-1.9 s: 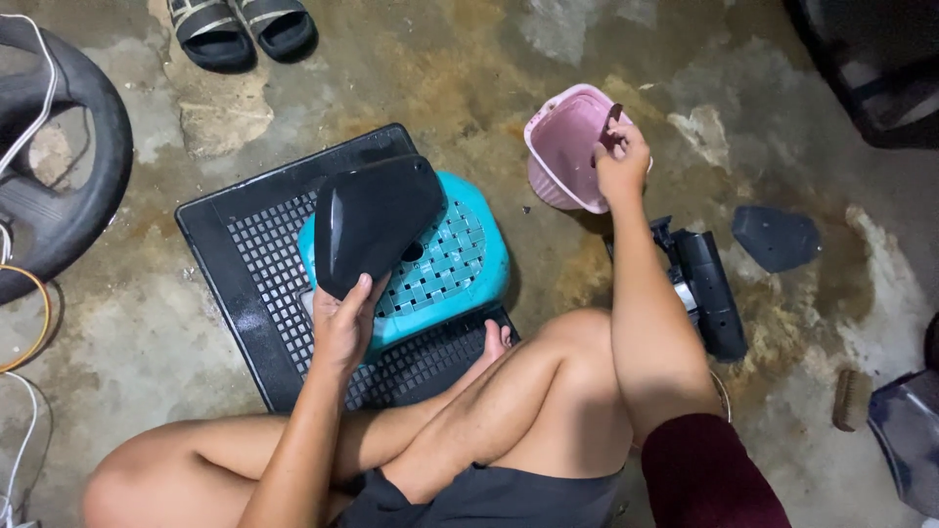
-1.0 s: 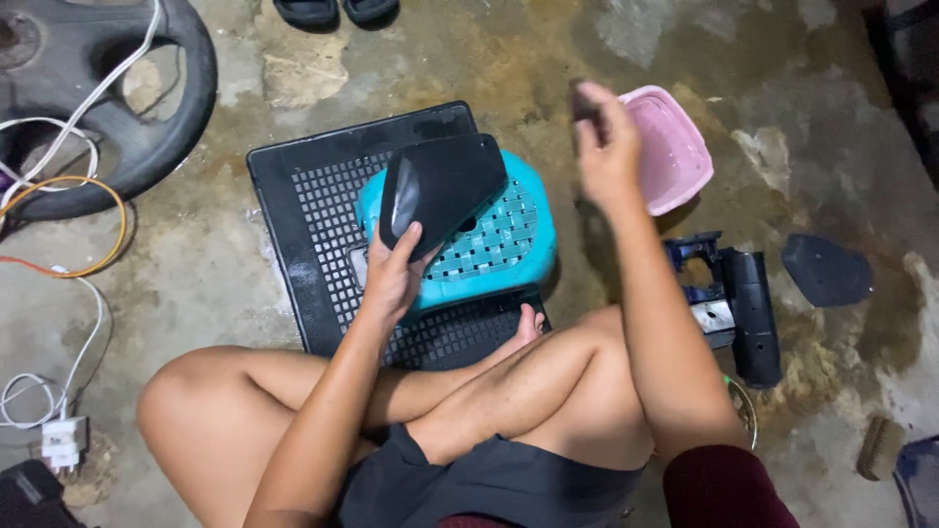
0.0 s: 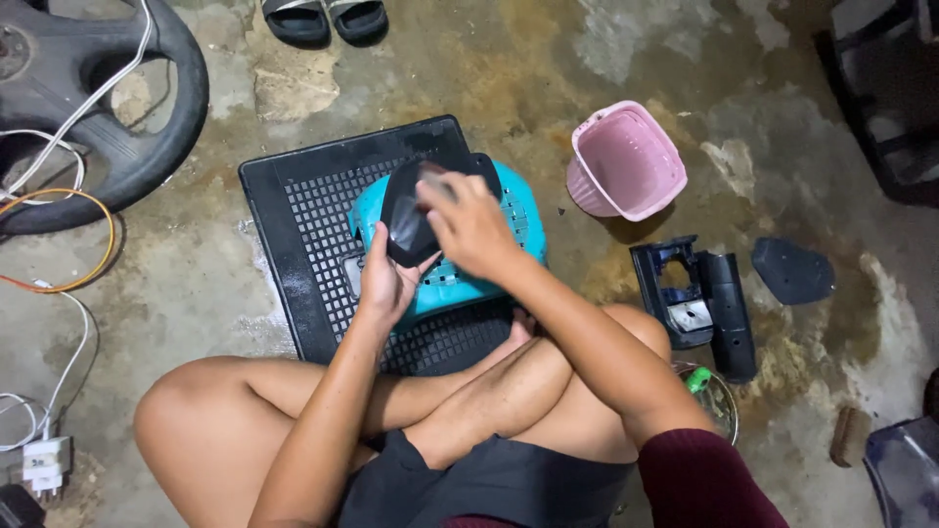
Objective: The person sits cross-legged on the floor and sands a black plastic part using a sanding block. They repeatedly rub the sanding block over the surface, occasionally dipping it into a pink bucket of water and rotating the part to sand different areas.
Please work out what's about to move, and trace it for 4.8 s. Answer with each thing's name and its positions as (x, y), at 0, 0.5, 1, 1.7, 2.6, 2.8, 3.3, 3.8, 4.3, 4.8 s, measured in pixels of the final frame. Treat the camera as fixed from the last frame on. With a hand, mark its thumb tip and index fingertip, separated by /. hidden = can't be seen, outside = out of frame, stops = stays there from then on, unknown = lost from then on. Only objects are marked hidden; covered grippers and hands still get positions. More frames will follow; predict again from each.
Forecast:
black plastic cover: (433, 205) (436, 204) (446, 207) (441, 209) (440, 211) (437, 216) (431, 221) (440, 228) (434, 229) (445, 238)
reddish-brown sanding block: (436, 179) (459, 168) (450, 196) (457, 191) (445, 208) (478, 184) (467, 187) (497, 189) (475, 191) (510, 194)
left hand: (377, 219)/(411, 211) (380, 220)/(415, 214) (380, 217)/(409, 213) (385, 227)/(414, 223) (367, 221)/(405, 212) (364, 222)/(409, 213) (349, 220)/(411, 214) (358, 219)/(419, 221) (379, 221)/(422, 225) (384, 224)/(429, 227)
right hand: (432, 213)/(416, 188) (438, 198)/(441, 171) (406, 247)/(416, 199) (410, 243)/(426, 197) (399, 270)/(414, 217) (433, 221)/(445, 183) (425, 234)/(436, 190) (453, 209)/(482, 180) (430, 235)/(462, 187) (461, 214)/(474, 191)

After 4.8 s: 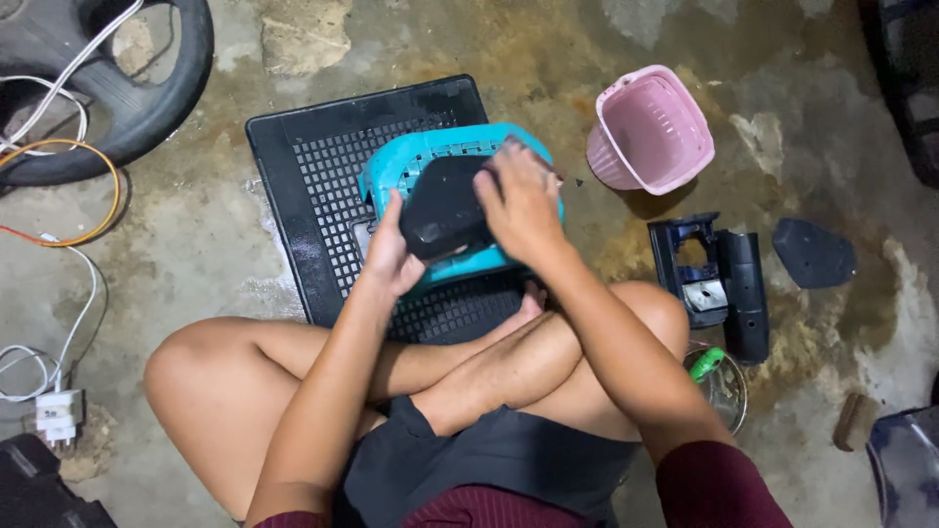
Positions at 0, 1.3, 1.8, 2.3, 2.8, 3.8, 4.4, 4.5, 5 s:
black plastic cover: (459, 204) (477, 205) (467, 201) (465, 205) (480, 179) (468, 184) (458, 191) stops
reddish-brown sanding block: (530, 160) (434, 181) (457, 165) (497, 137) (458, 172) (459, 169) (503, 139) (507, 140) (483, 156)
left hand: (397, 187)/(442, 192) (366, 189)/(438, 183) (379, 195)/(443, 178) (458, 217)/(438, 183) (413, 194)/(434, 182) (394, 180)/(422, 172) (384, 180)/(425, 174) stops
right hand: (478, 179)/(492, 155) (415, 223)/(410, 201) (443, 208)/(421, 180) (475, 159)/(475, 134) (426, 228)/(416, 195) (411, 232)/(420, 183) (463, 159)/(470, 140) (458, 160)/(477, 140) (429, 199)/(441, 160)

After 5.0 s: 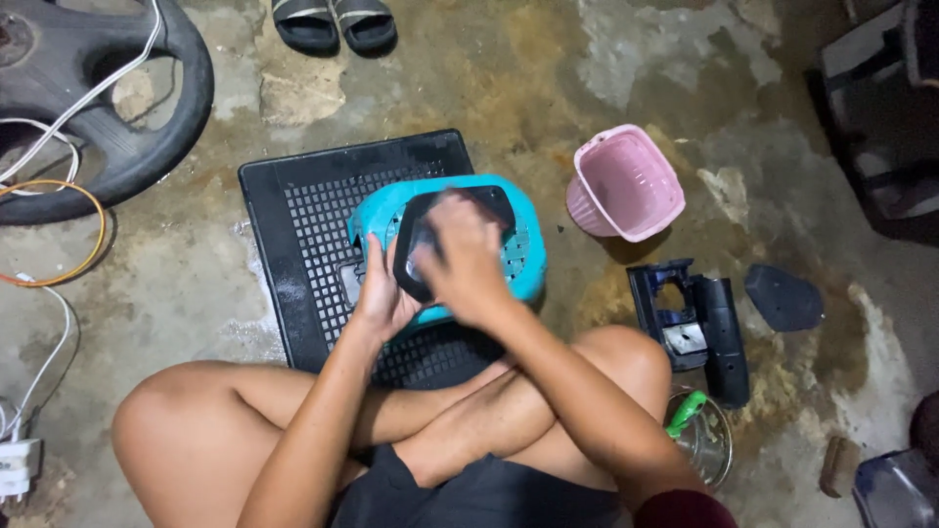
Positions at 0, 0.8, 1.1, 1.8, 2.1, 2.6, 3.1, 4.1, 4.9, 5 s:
reddish-brown sanding block: (468, 208) (510, 196) (469, 202) (434, 217) (478, 198) (442, 219) (468, 200) (445, 229) (445, 218) (492, 195)
left hand: (373, 227)/(412, 221) (370, 231)/(415, 228) (365, 230)/(414, 230) (370, 229)/(407, 227) (369, 231)/(411, 228) (373, 229)/(409, 226) (374, 235)/(418, 239) (371, 237)/(419, 244) (388, 239)/(425, 248) (389, 244)/(425, 255)
right hand: (416, 249)/(428, 212) (460, 210)/(482, 189) (428, 236)/(427, 206) (388, 282)/(389, 233) (426, 233)/(440, 196) (396, 292)/(401, 236) (427, 236)/(433, 203) (397, 291)/(405, 241) (408, 268)/(405, 229) (456, 205)/(458, 188)

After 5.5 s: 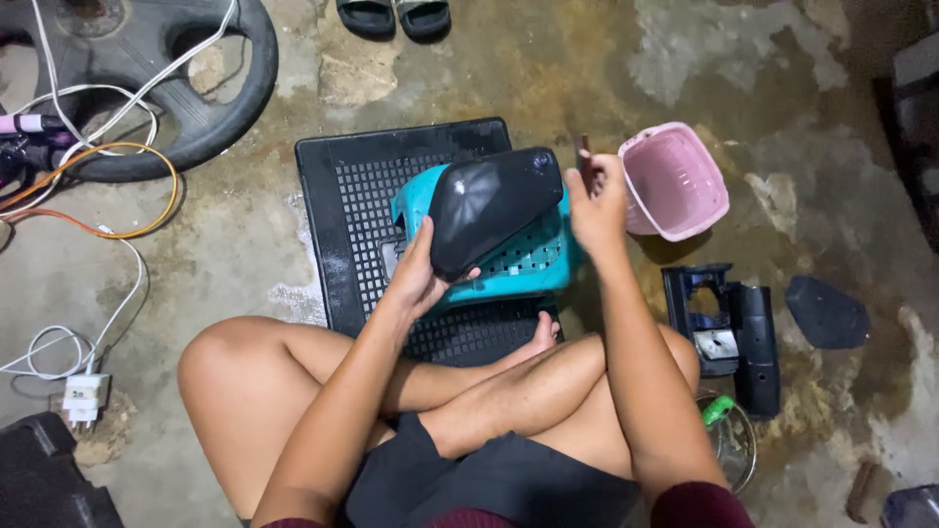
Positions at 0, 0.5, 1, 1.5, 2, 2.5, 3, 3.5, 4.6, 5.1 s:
black plastic cover: (490, 208) (494, 202) (488, 230) (476, 236) (481, 238) (479, 239) (466, 232) (483, 244) (526, 231) (509, 233)
reddish-brown sanding block: (585, 166) (583, 175) (544, 180) (530, 199) (548, 202) (541, 208) (501, 208) (510, 240) (538, 211) (530, 208)
left hand: (429, 214)/(454, 217) (463, 236)/(456, 209) (460, 230)/(456, 215) (466, 233)/(457, 221) (468, 234)/(458, 220) (463, 236)/(453, 220) (459, 263)/(437, 222) (469, 296)/(441, 224) (486, 213)/(501, 203) (474, 207)/(485, 205)
right hand: (571, 171)/(584, 161) (575, 158)/(570, 172) (550, 199)/(545, 177) (528, 223)/(521, 204) (537, 226)/(532, 207) (531, 222)/(528, 209) (474, 242)/(454, 217) (477, 301)/(462, 255) (547, 247)/(527, 224) (505, 250)/(505, 204)

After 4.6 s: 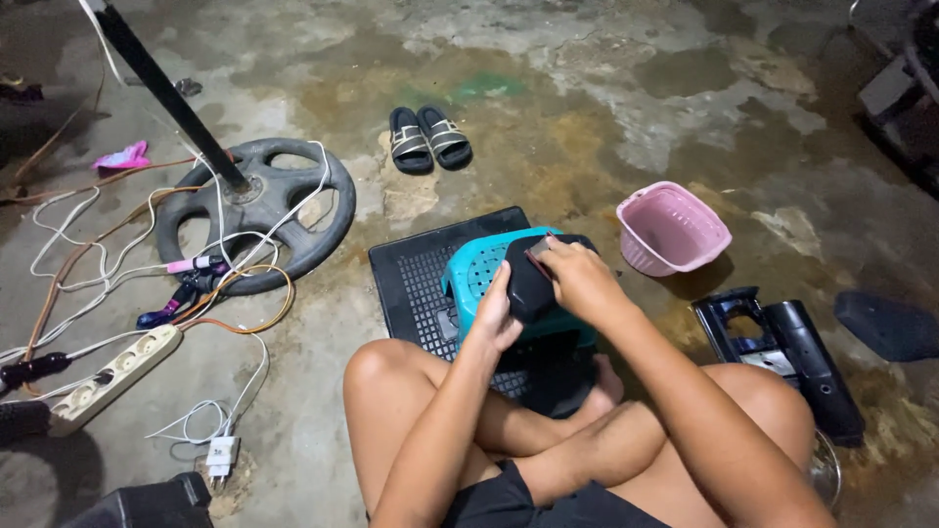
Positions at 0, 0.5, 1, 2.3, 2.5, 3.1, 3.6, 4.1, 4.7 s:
reddish-brown sanding block: (543, 249) (538, 250) (553, 234) (523, 274) (557, 250) (514, 247) (514, 252) (544, 228) (526, 233)
left hand: (508, 262)/(520, 255) (501, 263)/(510, 263) (499, 264)/(516, 268) (496, 270)/(510, 271) (476, 266)/(498, 263) (459, 272)/(497, 265) (456, 277)/(499, 269) (467, 264)/(507, 254) (466, 266)/(507, 260)
right hand: (556, 274)/(537, 260) (525, 282)/(520, 251) (533, 273)/(539, 234) (489, 330)/(503, 280) (531, 278)/(543, 249) (495, 301)/(498, 260) (504, 302)/(499, 264) (520, 259)/(531, 229) (508, 272)/(509, 240)

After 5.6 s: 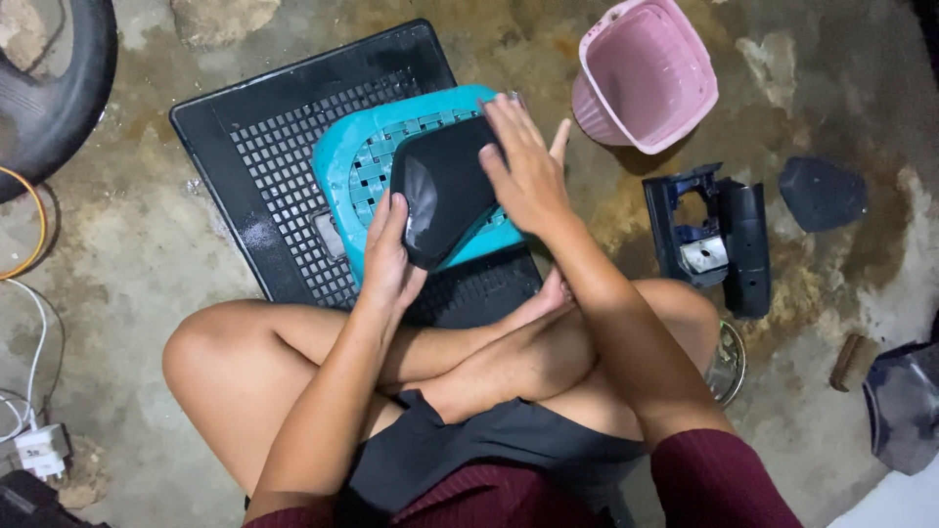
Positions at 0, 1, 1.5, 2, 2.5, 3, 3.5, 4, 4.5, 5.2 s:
black plastic cover: (452, 185) (456, 172) (449, 178) (450, 179) (457, 165) (462, 183) (461, 167) (463, 171) (461, 177) (463, 183)
reddish-brown sanding block: (506, 111) (414, 220) (477, 134) (479, 134) (422, 191) (454, 163) (423, 209) (431, 186) (455, 149) (556, 113)
left hand: (399, 196)/(413, 175) (346, 205)/(396, 180) (392, 193)/(410, 163) (460, 247)/(453, 203) (454, 255)/(446, 257) (457, 258)/(440, 259) (453, 261)/(441, 253) (462, 252)/(438, 274) (458, 258)/(441, 263) (447, 254)/(450, 245)
right hand: (482, 144)/(484, 103) (385, 339)/(381, 234) (459, 185)/(459, 138) (486, 178)/(463, 146) (441, 241)/(405, 214) (475, 207)/(430, 181) (462, 212)/(429, 186) (432, 259)/(392, 232) (463, 212)/(427, 181) (572, 118)/(558, 89)

